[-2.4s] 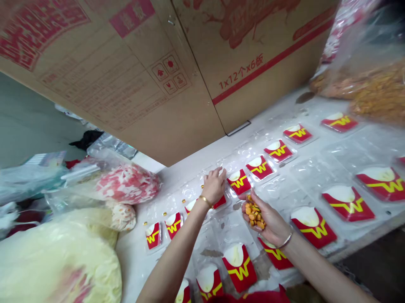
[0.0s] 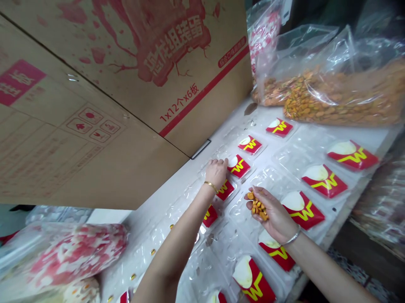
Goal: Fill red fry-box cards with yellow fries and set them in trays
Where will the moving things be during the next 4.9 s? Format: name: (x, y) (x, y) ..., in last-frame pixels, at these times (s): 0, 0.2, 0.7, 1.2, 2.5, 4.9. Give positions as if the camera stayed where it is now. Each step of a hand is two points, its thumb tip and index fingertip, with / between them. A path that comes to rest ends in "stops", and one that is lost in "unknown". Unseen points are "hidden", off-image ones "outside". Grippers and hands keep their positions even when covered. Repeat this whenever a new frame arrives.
handful of mini toy burgers: (258, 208) (259, 204) (270, 194) (277, 187) (311, 188) hidden
left hand: (225, 167)/(229, 163) (247, 184)/(246, 181) (233, 141)/(234, 144) (235, 138)/(237, 141) (259, 122)/(261, 125) outside
right hand: (256, 189)/(254, 191) (257, 185)/(255, 188) (270, 173)/(264, 179) (275, 168)/(269, 174) (312, 167)/(297, 172) unknown

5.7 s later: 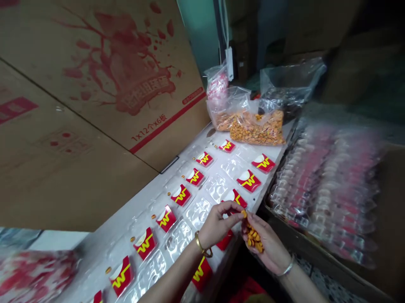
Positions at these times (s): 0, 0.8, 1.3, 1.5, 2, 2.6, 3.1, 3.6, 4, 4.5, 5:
handful of mini toy burgers: (253, 237) (264, 207) (257, 209) (255, 209) (255, 192) (254, 191) (251, 193) (241, 218) (238, 227) (236, 230) (218, 260)
mini toy burger: (244, 214) (247, 174) (248, 161) stops
mini toy burger: hidden hidden (239, 194) (230, 172) (232, 174) hidden hidden (234, 180) stops
mini toy burger: hidden hidden hidden hidden hidden hidden hidden (233, 205) (225, 213) (215, 224) (205, 235)
left hand: (244, 213)/(245, 211) (247, 160)/(249, 162) (250, 191)/(249, 192) (232, 172)/(232, 173) (233, 175)/(233, 174) (234, 177)/(234, 179) (232, 181)/(235, 179) (229, 200)/(230, 202) (216, 197)/(216, 197) (223, 215)/(226, 206) (197, 236)/(199, 235)
right hand: (249, 215)/(244, 220) (264, 191)/(257, 193) (257, 191)/(253, 191) (254, 190)/(252, 199) (255, 178)/(252, 182) (252, 177)/(250, 181) (249, 179)/(249, 182) (238, 200)/(237, 204) (233, 209)/(231, 212) (232, 213)/(227, 211) (212, 238)/(212, 243)

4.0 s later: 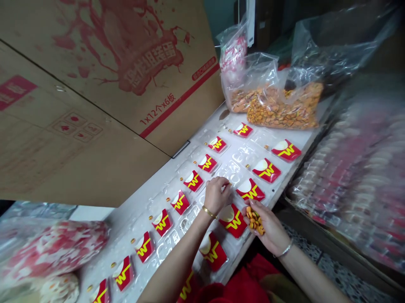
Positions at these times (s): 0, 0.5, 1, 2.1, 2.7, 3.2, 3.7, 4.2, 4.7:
handful of mini toy burgers: (255, 221) (253, 223) (233, 252) (221, 282) (218, 289) outside outside outside outside
mini toy burger: (240, 202) (230, 211) (220, 219) stops
mini toy burger: hidden hidden (217, 219) (201, 247) stops
mini toy burger: hidden hidden hidden (202, 249) hidden hidden hidden hidden (174, 283)
left hand: (230, 186)/(230, 186) (238, 206)/(241, 197) (211, 225)/(212, 225) (199, 256)/(203, 254) (193, 262)/(194, 245) outside/(171, 300) (168, 285)/(170, 287) outside/(167, 298) outside
right hand: (251, 201)/(247, 203) (250, 205)/(243, 202) (227, 229)/(226, 233) (209, 254)/(214, 261) (204, 267)/(206, 262) outside outside outside outside

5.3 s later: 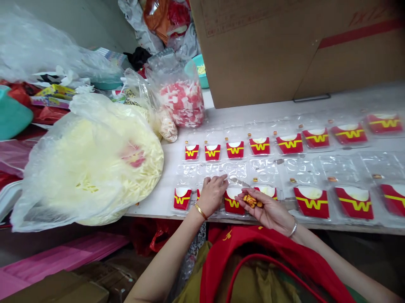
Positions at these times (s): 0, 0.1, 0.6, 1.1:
handful of mini toy burgers: (252, 201) (250, 201) (235, 207) (218, 205)
left hand: (223, 190)/(230, 185) (223, 192)/(231, 184) (229, 207)/(230, 205) (198, 184)/(198, 186)
right hand: (249, 192)/(247, 190) (248, 191)/(245, 190) (230, 199)/(228, 196) (212, 196)/(210, 196)

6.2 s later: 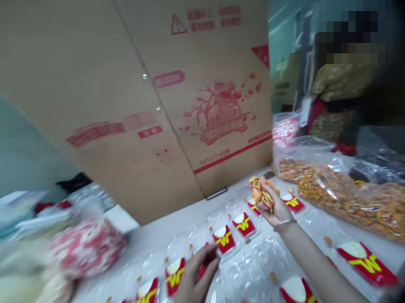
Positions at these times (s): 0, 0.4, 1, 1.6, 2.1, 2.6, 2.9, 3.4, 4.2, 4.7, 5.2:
handful of mini toy pizzas: (263, 193) outside outside outside outside outside outside outside outside outside outside
mini toy pizza: hidden hidden hidden hidden outside (117, 298) (119, 299) (123, 299) (124, 290) stops
mini toy pizza: hidden hidden hidden hidden hidden hidden hidden hidden hidden (145, 278) (152, 269)
left hand: (223, 265)/(221, 251) outside outside outside outside outside outside/(123, 302) outside outside (141, 283)/(144, 284) (147, 298)/(155, 287)
right hand: (261, 183)/(257, 181) outside/(203, 290) outside outside outside outside outside outside outside outside outside

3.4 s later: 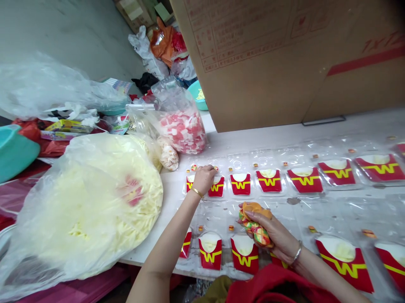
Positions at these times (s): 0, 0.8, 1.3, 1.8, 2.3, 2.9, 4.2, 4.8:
handful of mini toy pizzas: (256, 223) (268, 216) (274, 212) (280, 211) (297, 203) (308, 205) (358, 211) outside
mini toy pizza: hidden hidden hidden hidden (276, 176) (264, 158) (265, 154) (265, 154)
left hand: (213, 174)/(218, 173) (259, 198)/(255, 200) (243, 165)/(242, 167) (258, 177)/(261, 172) (286, 168)/(279, 170) (266, 161)/(268, 160) (374, 197)/(369, 194) (332, 145)/(333, 148)
right hand: (248, 211)/(243, 210) (259, 206)/(254, 196) (265, 200)/(262, 195) (270, 201)/(265, 195) (292, 189)/(283, 185) (302, 189)/(296, 188) (343, 196)/(336, 187) outside/(391, 186)

